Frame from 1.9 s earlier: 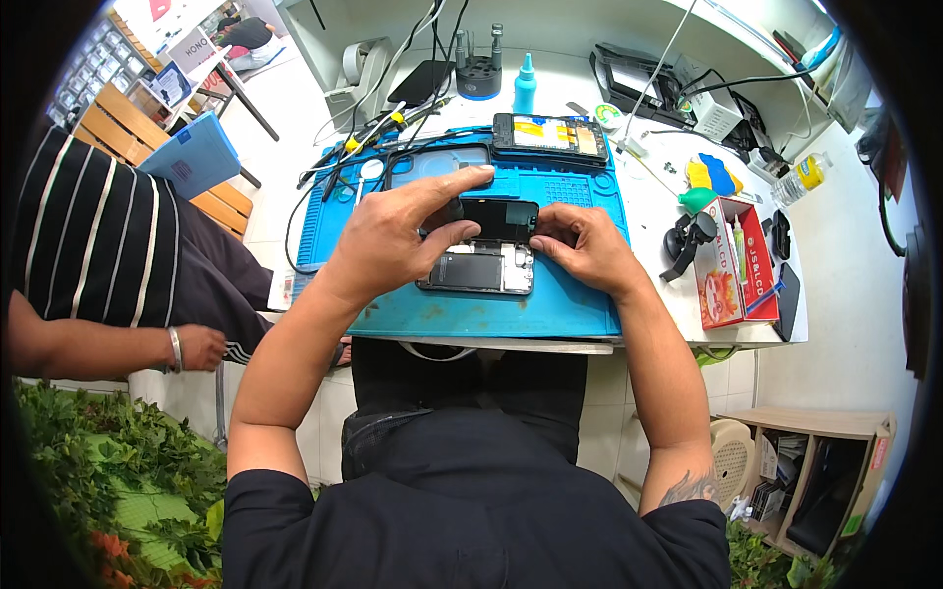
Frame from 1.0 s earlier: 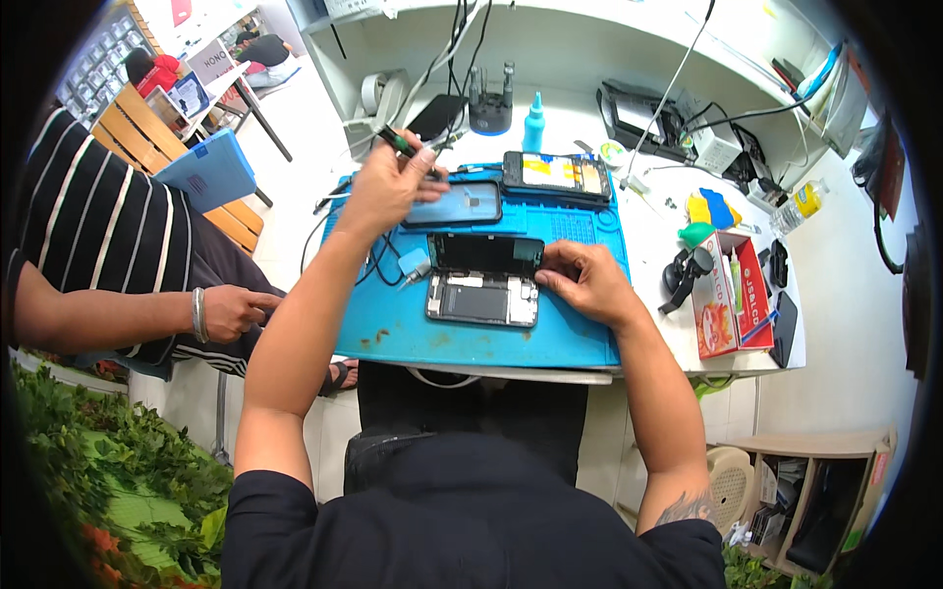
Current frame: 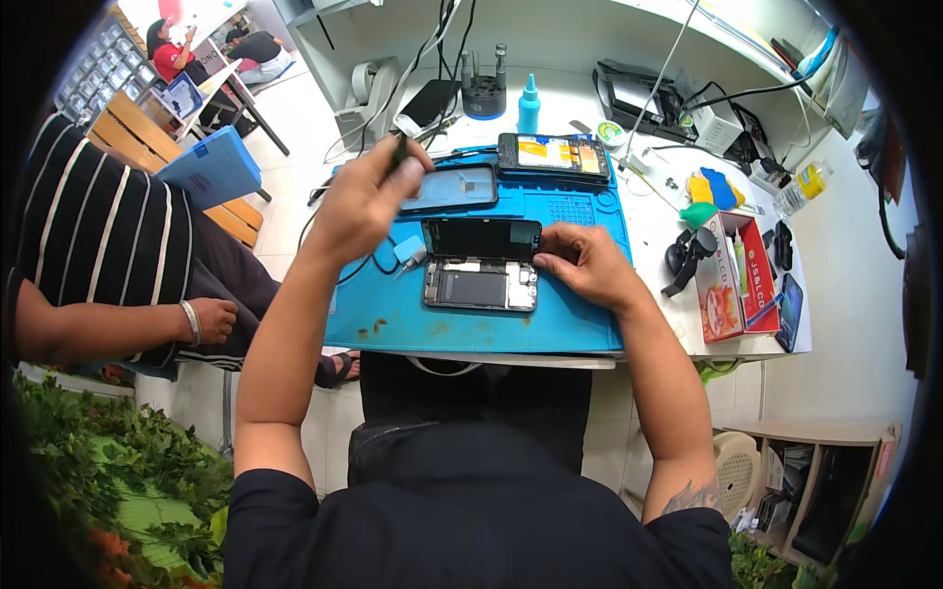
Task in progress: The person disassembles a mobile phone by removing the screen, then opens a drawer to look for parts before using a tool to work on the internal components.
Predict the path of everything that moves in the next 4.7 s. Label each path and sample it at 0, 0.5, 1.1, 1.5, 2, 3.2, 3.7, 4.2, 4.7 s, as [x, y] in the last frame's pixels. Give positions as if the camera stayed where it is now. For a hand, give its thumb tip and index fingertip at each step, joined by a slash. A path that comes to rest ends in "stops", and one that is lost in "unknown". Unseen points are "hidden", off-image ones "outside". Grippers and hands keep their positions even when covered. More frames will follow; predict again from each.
green and black precision screwdriver: [398, 158] [462, 275] [478, 283] [462, 285] [423, 165] [466, 262] [469, 260] [465, 260] [381, 222]
left hand: [416, 167]/[421, 171] [433, 276]/[450, 266] [442, 279]/[442, 268] [441, 284]/[452, 269] [425, 183]/[418, 171] [460, 276]/[460, 260] [463, 275]/[465, 261] [463, 275]/[464, 259] [416, 241]/[407, 215]

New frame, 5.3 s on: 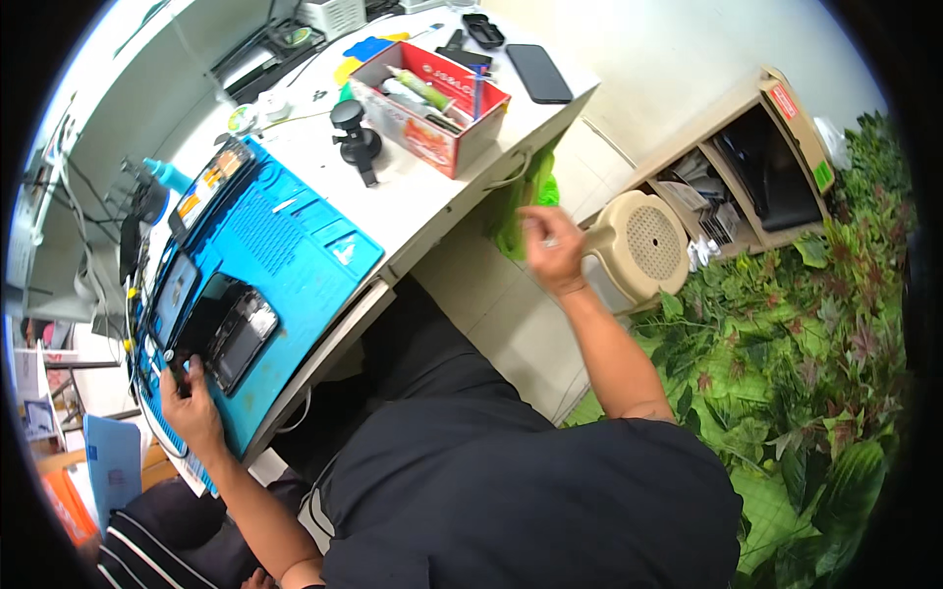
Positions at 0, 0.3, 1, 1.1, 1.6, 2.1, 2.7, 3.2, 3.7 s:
green and black precision screwdriver: [180, 374] [189, 330] [201, 354] [204, 333] [155, 402] [201, 352] [199, 349] [205, 336] [206, 339]
beige plastic stool: [644, 246] [650, 253] [568, 268] [569, 278] [598, 263] [628, 273] [757, 268] hidden hidden
left hand: [191, 362]/[188, 361] [201, 324]/[188, 325] [210, 348]/[197, 341] [215, 332]/[199, 323] [165, 384]/[163, 376] [209, 348]/[196, 344] [207, 341]/[198, 333] stops
right hand: [531, 225]/[525, 210] [650, 276]/[665, 278] [638, 251]/[661, 249] [634, 260]/[656, 256] [582, 265]/[611, 263] [637, 259]/[665, 275] [734, 244]/[758, 277] unknown

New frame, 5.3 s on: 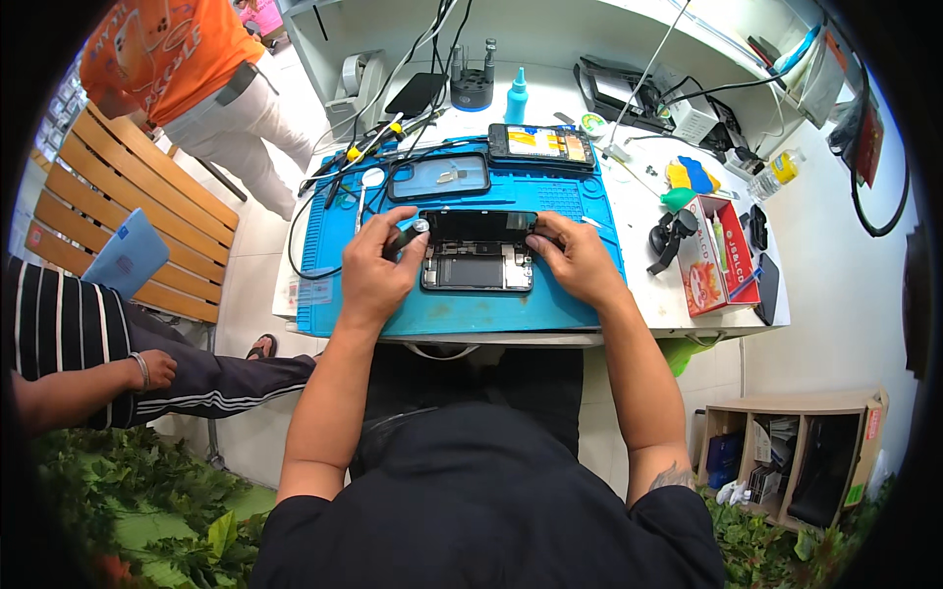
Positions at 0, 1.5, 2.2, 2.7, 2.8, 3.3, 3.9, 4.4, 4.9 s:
green and black precision screwdriver: [405, 237] [498, 227] [482, 211] [502, 221] [505, 221] [500, 216] [508, 213] stops
left hand: [420, 232]/[412, 216] [516, 255]/[484, 156] [505, 238]/[483, 156] [516, 238]/[526, 183] [514, 239]/[528, 185] [508, 230]/[539, 184] [506, 227]/[543, 182] [506, 232]/[539, 186] [518, 241]/[547, 189]

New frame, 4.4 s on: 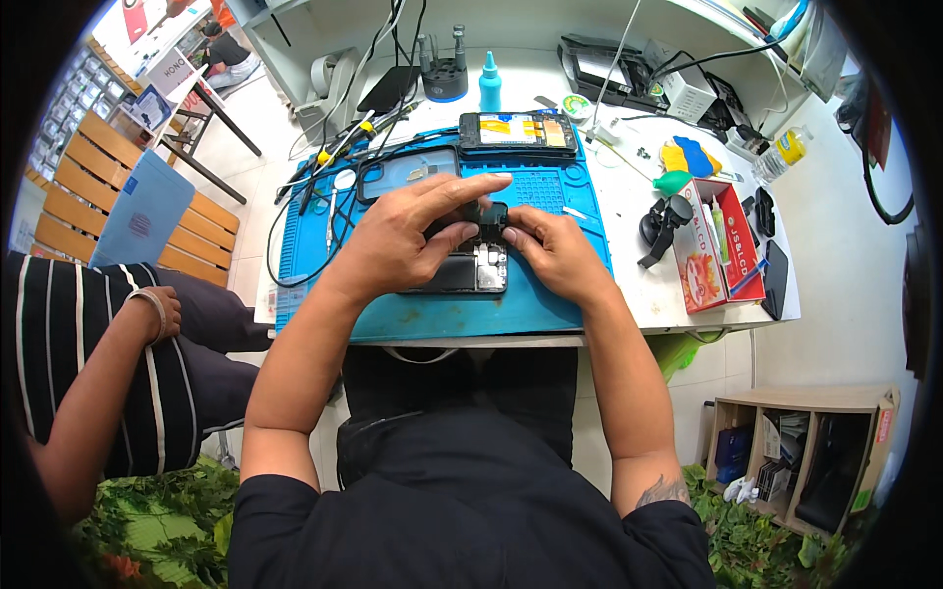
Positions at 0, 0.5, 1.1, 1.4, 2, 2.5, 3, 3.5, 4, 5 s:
green and black precision screwdriver: [470, 214] [473, 217] [467, 217] [443, 210] [366, 127] [377, 128] [377, 126] [348, 119] [470, 202] [492, 209]
left hand: [471, 230]/[501, 178] [484, 239]/[509, 181] [473, 247]/[492, 173] [465, 241]/[452, 156] [384, 121]/[377, 124] [404, 157]/[378, 123] [407, 161]/[379, 123] [379, 121]/[376, 116] [491, 231]/[479, 156] [496, 225]/[522, 175]

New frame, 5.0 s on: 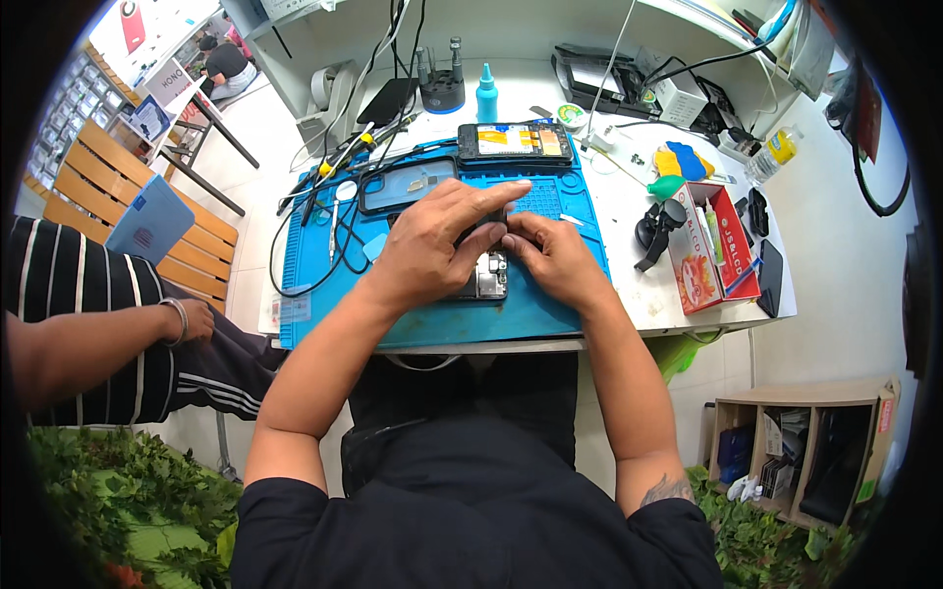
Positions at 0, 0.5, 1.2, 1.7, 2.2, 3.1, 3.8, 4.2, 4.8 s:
green and black precision screwdriver: [494, 218] [491, 210] [494, 210] [490, 208] [492, 214] [421, 181] [463, 225] [473, 226] [467, 213]
left hand: [498, 233]/[523, 185] [494, 228]/[524, 180] [493, 226]/[526, 176] [491, 228]/[517, 176] [492, 236]/[517, 182] [445, 202]/[409, 119] [485, 248]/[474, 172] [487, 251]/[489, 178] [486, 235]/[481, 169]

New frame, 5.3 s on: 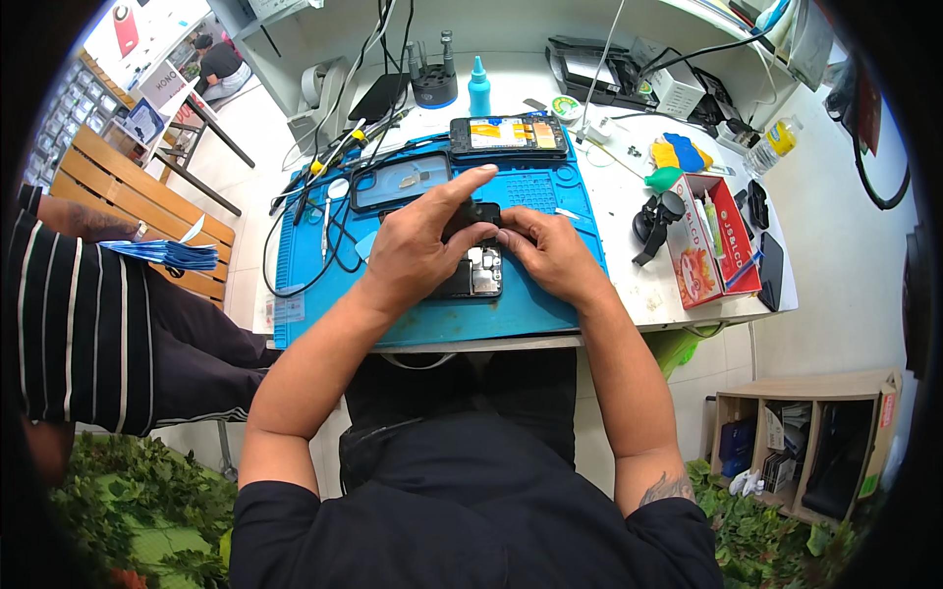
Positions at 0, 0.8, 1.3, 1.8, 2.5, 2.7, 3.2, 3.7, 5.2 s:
green and black precision screwdriver: [463, 215] [487, 215] [482, 213] [481, 220] [357, 134] [360, 136] [380, 137] [357, 124] [452, 219]
left hand: [486, 229]/[493, 167] [482, 233]/[517, 177] [483, 236]/[511, 178] [484, 244]/[502, 176] [379, 137]/[372, 130] [378, 133]/[372, 137] [408, 167]/[384, 123] [392, 143]/[387, 122] [478, 250]/[447, 174]

